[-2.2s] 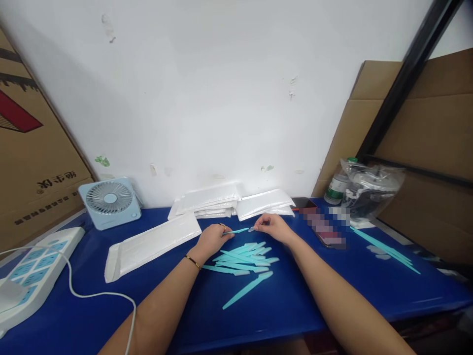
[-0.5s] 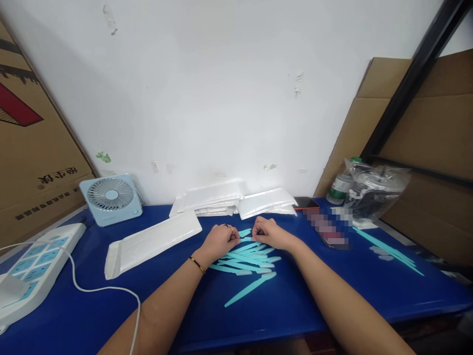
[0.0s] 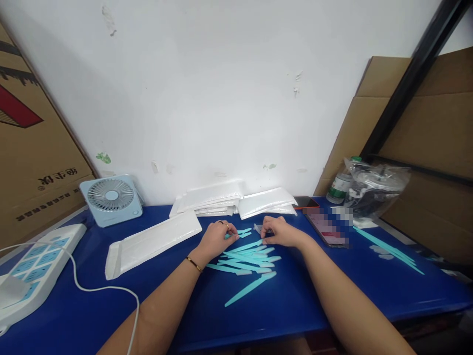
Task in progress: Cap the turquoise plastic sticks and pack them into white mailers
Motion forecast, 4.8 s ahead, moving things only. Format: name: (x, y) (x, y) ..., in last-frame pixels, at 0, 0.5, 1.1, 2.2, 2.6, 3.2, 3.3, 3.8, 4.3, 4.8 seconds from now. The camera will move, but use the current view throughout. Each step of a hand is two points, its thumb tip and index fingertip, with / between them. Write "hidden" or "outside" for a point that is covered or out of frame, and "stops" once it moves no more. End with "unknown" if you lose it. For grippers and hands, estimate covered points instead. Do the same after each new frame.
right hand: (264, 243)/(264, 240) (264, 233)/(266, 232) (262, 248)/(262, 243) (267, 232)/(267, 230) (262, 259)/(261, 254) (266, 237)/(266, 232) (268, 246)/(267, 239) (264, 237)/(266, 236) (275, 260)/(272, 254) (269, 230)/(269, 228)

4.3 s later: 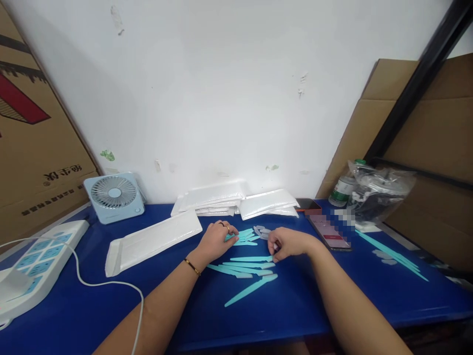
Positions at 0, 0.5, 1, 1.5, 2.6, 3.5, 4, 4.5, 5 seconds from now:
turquoise plastic stick: (249, 289) (249, 289) (249, 289) (249, 289) (249, 289) (249, 289) (249, 289) (237, 248) (230, 236)
turquoise plastic stick: (240, 270) (240, 270) (240, 270) (240, 270) (240, 270) (239, 255) (236, 250) stops
left hand: (239, 238)/(238, 237) (236, 236)/(235, 237) (247, 261)/(243, 260) (240, 252)/(237, 246) (244, 247)/(239, 241) (242, 252)/(237, 255) (256, 279)/(250, 264) (238, 251)/(238, 254) (234, 229)/(235, 239)
right hand: (276, 262)/(273, 256) (270, 231)/(270, 229) (269, 261)/(267, 258) (269, 232)/(268, 231) (266, 232)/(267, 232) (266, 257)/(262, 259) (273, 232)/(269, 233) (259, 244)/(256, 243) (269, 220)/(268, 219)

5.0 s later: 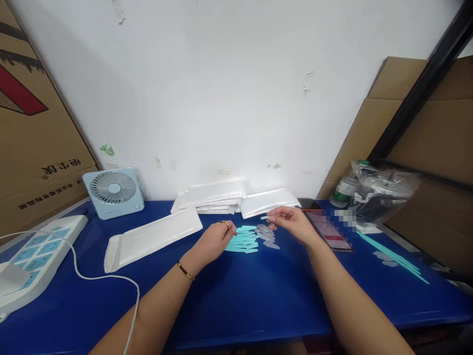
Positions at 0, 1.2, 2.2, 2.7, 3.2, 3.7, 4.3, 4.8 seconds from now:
turquoise plastic stick: (231, 234) (244, 262) stops
left hand: (235, 227)/(235, 237) (238, 251)/(237, 250) (240, 254)/(241, 254) (237, 243)/(239, 241) (240, 246)/(242, 249) (238, 242)/(238, 242) (237, 240)/(236, 243) (240, 243)/(238, 237)
right hand: (270, 219)/(269, 217) (277, 249)/(274, 247) (259, 252)/(257, 253) (275, 243)/(270, 242) (262, 246)/(261, 244) (265, 240)/(263, 239) (258, 242)/(260, 242) (264, 233)/(264, 235)

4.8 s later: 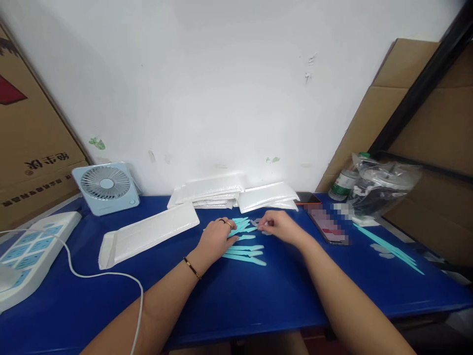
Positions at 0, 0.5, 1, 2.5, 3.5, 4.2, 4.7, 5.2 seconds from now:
left hand: (237, 237)/(235, 232) (231, 232)/(229, 232) (232, 232)/(230, 233) (240, 240)/(238, 239) (232, 226)/(229, 228) (237, 232)/(235, 235) (231, 233)/(229, 235) (230, 233)/(227, 236)
right hand: (261, 228)/(261, 229) (268, 236)/(267, 233) (268, 238)/(264, 237) (258, 234)/(256, 232) (257, 217)/(255, 215) (256, 223)/(254, 223) (269, 229)/(267, 225) (268, 230)/(263, 222)

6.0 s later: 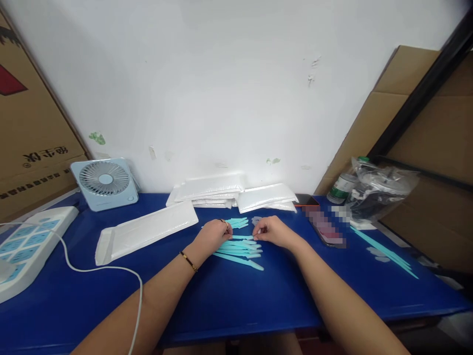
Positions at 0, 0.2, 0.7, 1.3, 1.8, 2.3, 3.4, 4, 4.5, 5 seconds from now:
turquoise plastic stick: hidden hidden (231, 227) (231, 223) (236, 225) (237, 235) (237, 237) hidden hidden hidden
left hand: (232, 236)/(230, 239) (231, 231)/(231, 227) (227, 220)/(226, 224) (226, 218)/(226, 223) (232, 224)/(232, 229) (230, 229)/(230, 231) (224, 219)/(224, 221) (226, 217)/(225, 222) (228, 218)/(227, 223) (231, 226)/(229, 232)
right hand: (256, 238)/(255, 238) (260, 226)/(260, 225) (261, 225)/(259, 225) (263, 211)/(263, 214) (257, 217)/(257, 221) (258, 226)/(256, 226) (266, 226)/(266, 226) (264, 216)/(261, 212) (261, 219)/(259, 215) (260, 226)/(257, 221)

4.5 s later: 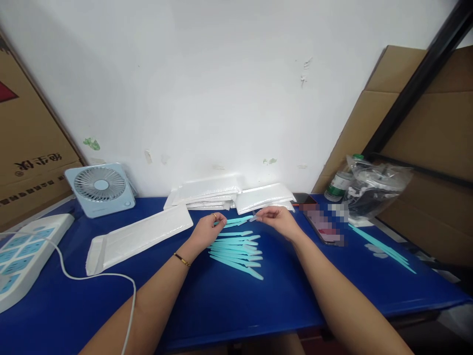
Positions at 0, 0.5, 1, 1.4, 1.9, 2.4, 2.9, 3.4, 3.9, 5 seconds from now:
turquoise plastic stick: (232, 221) (234, 229) (238, 234) (238, 236) hidden hidden hidden hidden hidden hidden
clear plastic cap: hidden hidden hidden (255, 215) (255, 216) (254, 216) (256, 220) (254, 219) (250, 223) hidden
left hand: (226, 220)/(225, 225) (229, 228)/(227, 234) (232, 233)/(230, 237) (230, 228)/(231, 227) (238, 235)/(237, 230) (228, 228)/(224, 220) (235, 236)/(231, 226) (235, 236)/(231, 226) (239, 238)/(235, 226) (237, 266)/(239, 228)
right hand: (259, 220)/(257, 215) (258, 227)/(255, 222) (261, 224)/(259, 219) (261, 223)/(258, 222) (254, 225)/(250, 224) (262, 216)/(252, 216) (262, 219)/(254, 219) (260, 218)/(257, 220) (252, 224)/(251, 223) (248, 261)/(239, 223)

